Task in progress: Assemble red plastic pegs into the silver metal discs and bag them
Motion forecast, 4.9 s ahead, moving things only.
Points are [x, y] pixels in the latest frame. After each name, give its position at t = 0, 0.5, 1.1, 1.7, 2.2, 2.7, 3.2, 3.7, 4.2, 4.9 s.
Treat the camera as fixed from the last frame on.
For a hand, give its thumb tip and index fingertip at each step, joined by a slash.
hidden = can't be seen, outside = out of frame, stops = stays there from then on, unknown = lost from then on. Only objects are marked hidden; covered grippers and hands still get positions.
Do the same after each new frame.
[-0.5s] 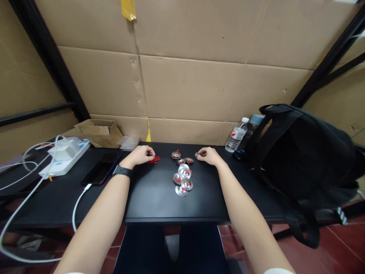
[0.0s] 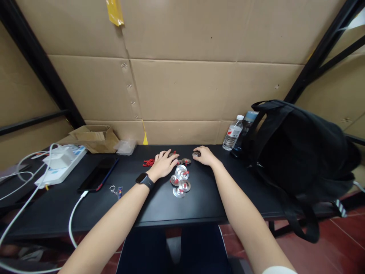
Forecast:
silver metal disc: [173, 153] [176, 157] [177, 153] [177, 154] [191, 152] [197, 154] [197, 154] hidden hidden hidden
silver metal disc: hidden hidden hidden hidden [173, 158] [173, 158] [168, 160] [170, 154] [183, 153] [197, 154]
red plastic peg: hidden hidden hidden [174, 156] [159, 156] hidden hidden hidden hidden hidden
left hand: [177, 160]/[178, 156] [176, 158]/[179, 153] [174, 154]/[179, 151] [175, 156]/[173, 156] [155, 157]/[158, 156] [163, 160]/[169, 154] [167, 160]/[168, 162] [168, 154]/[171, 153] [167, 153]/[168, 154] [163, 157]/[165, 157]
right hand: [194, 157]/[193, 151] [185, 158]/[183, 149] [178, 160]/[176, 148] [176, 164]/[174, 152] [189, 157]/[191, 150] [194, 159]/[197, 153] [194, 156]/[195, 151] [174, 164]/[173, 147] [178, 159]/[178, 149] [195, 158]/[195, 151]

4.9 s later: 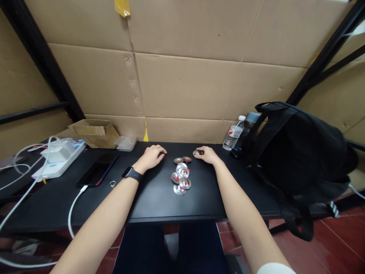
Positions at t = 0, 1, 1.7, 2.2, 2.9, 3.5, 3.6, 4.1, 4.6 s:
silver metal disc: [179, 161] [173, 156] [184, 154] [197, 152] hidden hidden hidden hidden hidden
silver metal disc: [187, 160] [187, 160] [187, 160] [187, 160] [186, 159] [181, 160] [180, 162] [198, 152] [196, 154]
red plastic peg: [178, 161] [176, 155] [170, 153] hidden hidden hidden hidden hidden hidden
left hand: [164, 155]/[166, 154] [172, 155]/[173, 155] [167, 151]/[167, 153] [151, 157]/[151, 156] [167, 155]/[170, 156] [178, 159]/[179, 162] [176, 157]/[176, 161] [152, 152]/[150, 154] [180, 166]/[181, 163]
right hand: [195, 156]/[195, 150] [177, 162]/[176, 149] [182, 160]/[181, 152] [195, 157]/[195, 152] [188, 159]/[186, 159] [180, 161]/[180, 160] [181, 163]/[181, 163] [198, 147]/[198, 147] [200, 150]/[200, 151]

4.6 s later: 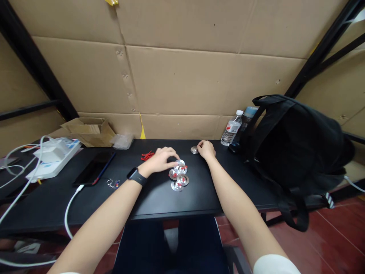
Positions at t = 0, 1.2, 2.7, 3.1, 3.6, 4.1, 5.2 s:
silver metal disc: [181, 170] [179, 148] [177, 150] [196, 143] [196, 149] [196, 149] hidden
left hand: [177, 163]/[179, 160] [175, 150]/[175, 148] [172, 151]/[174, 151] [150, 150]/[152, 149] [159, 150]/[160, 151] [180, 176]/[182, 174] [176, 160]/[179, 160]
right hand: [199, 147]/[198, 147] [177, 152]/[175, 144] [175, 155]/[173, 150] [195, 146]/[195, 142] [196, 151]/[196, 147] [194, 150]/[195, 146] [188, 148]/[184, 144]

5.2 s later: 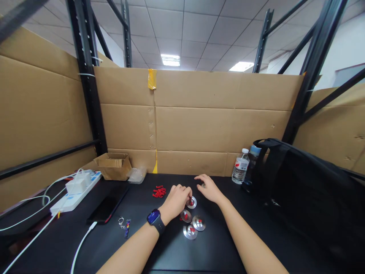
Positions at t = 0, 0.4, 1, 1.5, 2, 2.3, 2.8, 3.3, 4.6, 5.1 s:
silver metal disc: [189, 199] [186, 187] [204, 185] [206, 187] hidden hidden hidden hidden hidden hidden
silver metal disc: [192, 202] [192, 202] [192, 202] [193, 202] [189, 199] [191, 191] [191, 187] [206, 187] stops
silver metal disc: [185, 215] [185, 215] [185, 215] [185, 215] [185, 215] [185, 215] [185, 215] [185, 215] [178, 202] [185, 189]
red plastic peg: hidden [191, 203] [191, 203] hidden hidden hidden [188, 188] [163, 185] hidden hidden
red plastic peg: [186, 217] [186, 217] [186, 217] [186, 217] [186, 217] [186, 217] [186, 217] [186, 217] [180, 205] [184, 189]
left hand: [187, 198]/[191, 198] [184, 184]/[184, 184] [160, 188]/[163, 185] [192, 202]/[197, 204] [188, 199]/[187, 203] [188, 190]/[190, 193] [186, 190]/[188, 189] [161, 186]/[164, 185] [176, 200]/[179, 203] [182, 190]/[184, 185]
right hand: [199, 186]/[195, 180] [183, 196]/[183, 181] [202, 188]/[202, 183] [203, 192]/[204, 184] [197, 189]/[193, 180] [190, 198]/[185, 186] [187, 196]/[187, 182] [204, 188]/[204, 183] [190, 197]/[187, 191] [185, 201]/[183, 186]

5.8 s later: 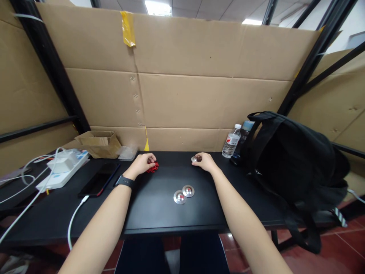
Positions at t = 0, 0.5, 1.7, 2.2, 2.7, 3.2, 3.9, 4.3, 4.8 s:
silver metal disc: [188, 191] [189, 191] [181, 162] [181, 159] [190, 156] [198, 160] [196, 160] [196, 160] hidden
silver metal disc: [180, 197] [180, 197] [180, 197] [180, 197] [180, 197] [180, 197] [181, 194] [178, 172] [180, 163]
red plastic peg: [189, 191] hidden [178, 162] [180, 162] [167, 156] hidden hidden hidden hidden
red plastic peg: [181, 196] [181, 196] [181, 196] [181, 196] [181, 196] [181, 196] [184, 191] [179, 168] [182, 161]
left hand: [155, 164]/[155, 162] [191, 193]/[194, 192] [176, 160]/[179, 161] [179, 163]/[180, 162] [164, 155]/[165, 156] [152, 161]/[151, 162] [187, 193]/[188, 193] [179, 169]/[180, 170] [173, 158]/[175, 157]
right hand: [193, 164]/[194, 159] [195, 166]/[196, 159] [181, 169]/[176, 162] [179, 171]/[176, 156] [184, 162]/[185, 152] [195, 163]/[196, 157] [191, 165]/[189, 157] [178, 180]/[176, 173] [178, 169]/[176, 161]

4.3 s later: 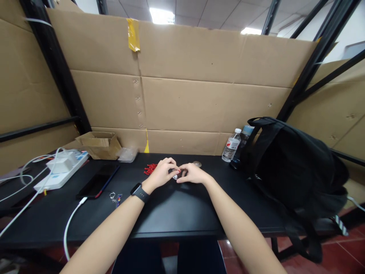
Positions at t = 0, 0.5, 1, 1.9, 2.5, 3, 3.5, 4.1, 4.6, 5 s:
silver metal disc: [178, 175] [180, 166] [179, 166] [197, 163] stops
red plastic peg: hidden hidden hidden hidden hidden hidden hidden hidden [156, 166] [164, 166]
left hand: [179, 172]/[180, 173] [173, 161]/[175, 159] [176, 167]/[176, 168] [153, 163]/[152, 166] [158, 167]/[158, 162] [162, 170]/[162, 164] [161, 170]/[162, 164] [152, 163]/[154, 162] [153, 166]/[153, 166] [162, 166]/[161, 168]
right hand: [177, 183]/[176, 176] [178, 172]/[176, 163] [176, 171]/[177, 163] [197, 166]/[196, 158] [195, 169]/[194, 160] [192, 169]/[192, 161] [193, 169]/[192, 162] [195, 167]/[194, 161] stops

